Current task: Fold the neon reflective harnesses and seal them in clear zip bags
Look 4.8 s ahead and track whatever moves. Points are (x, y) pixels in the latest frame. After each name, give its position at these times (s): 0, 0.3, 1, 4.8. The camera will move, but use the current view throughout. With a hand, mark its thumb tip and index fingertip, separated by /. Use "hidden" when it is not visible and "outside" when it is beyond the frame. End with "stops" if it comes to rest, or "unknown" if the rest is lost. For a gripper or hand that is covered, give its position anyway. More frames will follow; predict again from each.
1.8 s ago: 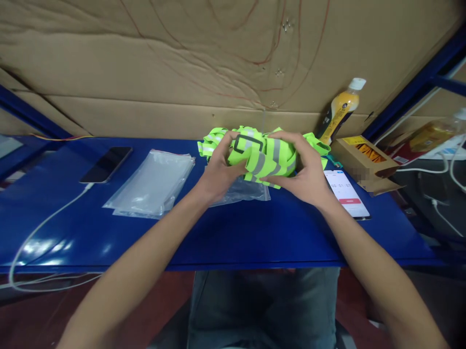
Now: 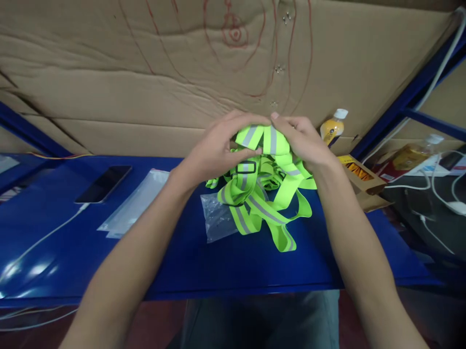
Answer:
left hand: (266, 153)/(272, 124) (265, 139)/(248, 150) (248, 121)/(237, 135) unknown
right hand: (268, 107)/(272, 138) (252, 144)/(254, 129) (263, 140)/(263, 138) unknown

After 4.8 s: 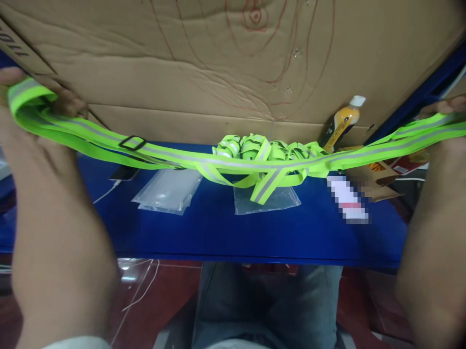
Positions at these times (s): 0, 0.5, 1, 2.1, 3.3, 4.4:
neon reflective harness: hidden (251, 175) (260, 177) (261, 163) (260, 166) (261, 153)

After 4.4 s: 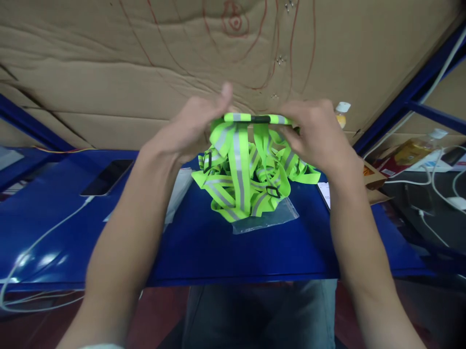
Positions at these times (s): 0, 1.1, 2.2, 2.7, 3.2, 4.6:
neon reflective harness: (246, 165) (250, 153) (250, 146) (252, 152) (264, 145) (253, 148)
left hand: (250, 100)/(240, 126) (259, 106)/(242, 128) (245, 123)/(241, 121) (254, 154)/(260, 127) (264, 142)/(247, 137) (248, 106)/(245, 137)
right hand: (270, 127)/(258, 129) (272, 125)/(260, 121) (261, 143)/(247, 127) (261, 168)/(257, 149) (272, 157)/(268, 142) (254, 149)/(256, 137)

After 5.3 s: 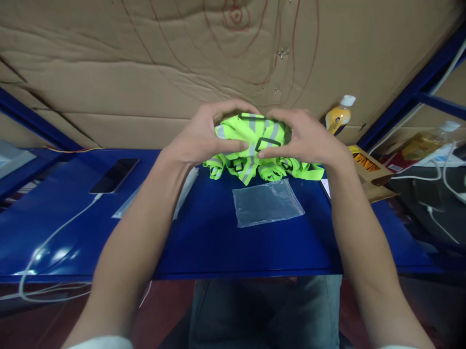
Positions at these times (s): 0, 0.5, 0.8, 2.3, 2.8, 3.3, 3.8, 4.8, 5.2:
neon reflective harness: (249, 136) (250, 136) (251, 129) (254, 140) (260, 169) (268, 191) (257, 188) (259, 194) (262, 188)
left hand: (255, 145)/(261, 119) (259, 143)/(254, 153) (255, 136)/(250, 131) unknown
right hand: (254, 160)/(256, 132) (255, 145)/(262, 140) (257, 145)/(250, 123) (275, 145)/(260, 144) (256, 191)/(263, 164) (261, 203)/(280, 197) (252, 200)/(261, 180) (251, 201)/(270, 189) (266, 185)/(269, 175)

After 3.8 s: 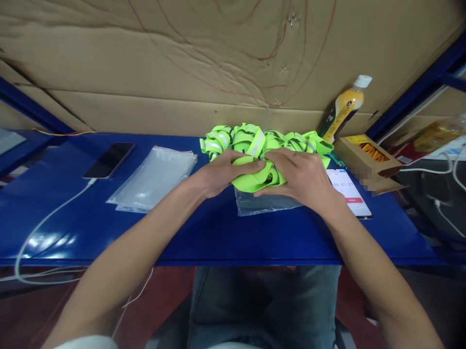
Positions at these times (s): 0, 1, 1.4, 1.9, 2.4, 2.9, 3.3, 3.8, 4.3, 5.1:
neon reflective harness: (258, 174) (261, 182) (264, 174) (268, 178) (279, 177) (271, 174) (265, 171) (265, 177) (267, 168) (270, 166)
left hand: (272, 171)/(261, 172) (277, 203)/(263, 201) (280, 192)/(259, 191) (281, 189)/(275, 159) (263, 181)/(270, 173) (266, 192)/(275, 158) (255, 150)/(253, 160) (256, 156)/(268, 154) (240, 140)/(258, 128) (269, 163)/(258, 154)
right hand: (254, 187)/(263, 167) (252, 188)/(272, 177) (270, 170)/(272, 161) (281, 150)/(284, 172) (271, 152)/(267, 168) (263, 176)/(263, 161) (259, 172)/(260, 156) (256, 171)/(258, 153) (267, 164)/(273, 150) (267, 160)/(271, 150)

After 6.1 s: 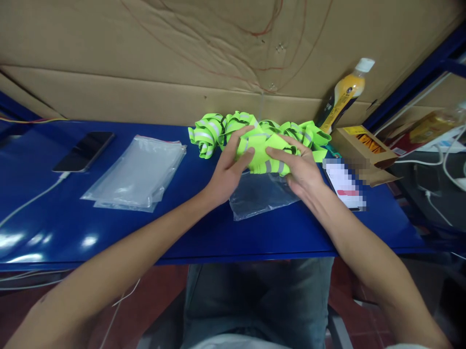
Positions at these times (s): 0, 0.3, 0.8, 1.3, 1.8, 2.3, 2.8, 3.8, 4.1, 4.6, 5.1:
neon reflective harness: (267, 154) (288, 136) (319, 138) (302, 150) (283, 164) (278, 164) (269, 160) (255, 164) (253, 169) (246, 167) (232, 153)
clear zip bag: (262, 194) (262, 194) (259, 184) (257, 176) (231, 172) (229, 173) (216, 168) (222, 166) (233, 169) (229, 166) (230, 151)
left hand: (256, 144)/(257, 126) (245, 139)/(254, 134) (265, 196)/(273, 156) (265, 193)/(276, 134) (266, 190)/(263, 144) (260, 189)/(261, 139) (271, 186)/(268, 130) (251, 179)/(249, 148) (250, 180)/(256, 156) (254, 177)/(256, 154) (250, 169)/(245, 145)
right hand: (262, 150)/(271, 134) (290, 132)/(295, 118) (320, 135)/(324, 118) unknown

